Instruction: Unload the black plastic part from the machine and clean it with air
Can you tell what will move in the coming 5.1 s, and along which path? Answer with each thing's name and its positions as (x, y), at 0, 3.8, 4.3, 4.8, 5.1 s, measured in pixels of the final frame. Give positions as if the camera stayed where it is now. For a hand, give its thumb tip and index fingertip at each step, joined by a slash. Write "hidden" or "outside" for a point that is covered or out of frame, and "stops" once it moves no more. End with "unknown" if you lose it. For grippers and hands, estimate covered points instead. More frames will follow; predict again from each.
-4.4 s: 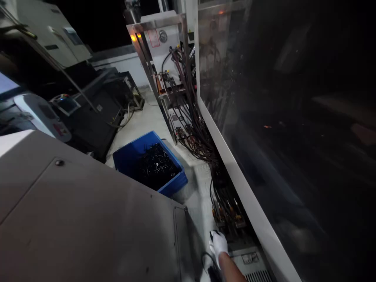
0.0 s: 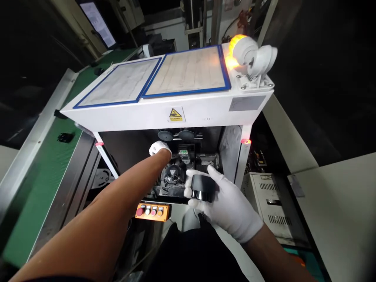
black plastic part: hidden (175, 181) (178, 152) (179, 154) (181, 155)
right hand: (206, 166)/(187, 171) (167, 178)/(177, 173) (179, 155)/(177, 149) (182, 157)/(179, 151) (185, 158)/(179, 151)

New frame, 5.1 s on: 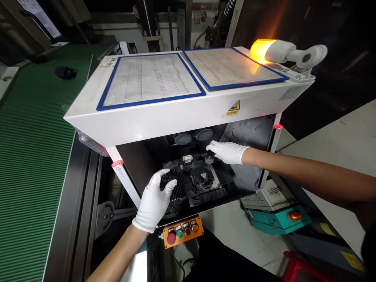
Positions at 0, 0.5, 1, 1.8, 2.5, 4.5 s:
black plastic part: (166, 180) (179, 158) hidden hidden hidden hidden
left hand: (173, 180)/(168, 171) (183, 163)/(181, 154) (190, 159)/(190, 151) (195, 158)/(191, 153) (199, 156)/(191, 154) unknown
right hand: (216, 156)/(208, 150) (216, 158)/(207, 150) (219, 156)/(209, 150) (217, 155)/(210, 150) (205, 156)/(210, 150) (183, 269)/(183, 245)

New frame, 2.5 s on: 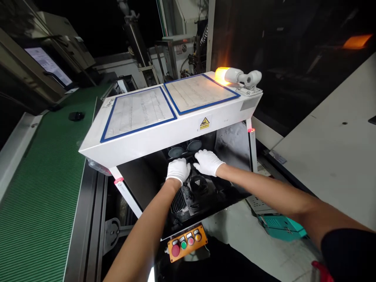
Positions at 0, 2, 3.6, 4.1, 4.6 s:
right hand: (195, 164)/(198, 159) (190, 281)/(189, 256) unknown

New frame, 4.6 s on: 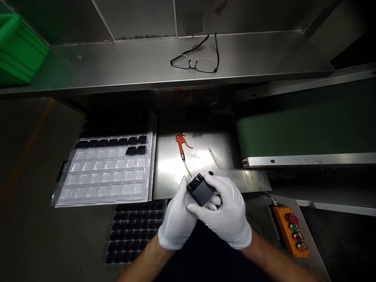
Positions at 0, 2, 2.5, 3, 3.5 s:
black plastic part: (200, 190) (193, 190) (172, 186) (172, 186) (181, 186)
left hand: (196, 186)/(202, 177) (177, 173)/(200, 171) (164, 176)/(170, 173) (170, 176)/(178, 175) (180, 180)/(183, 177)
right hand: (189, 203)/(205, 177) (200, 179)/(202, 210) (206, 175)/(199, 198) (202, 175)/(195, 195) (209, 169)/(202, 184)

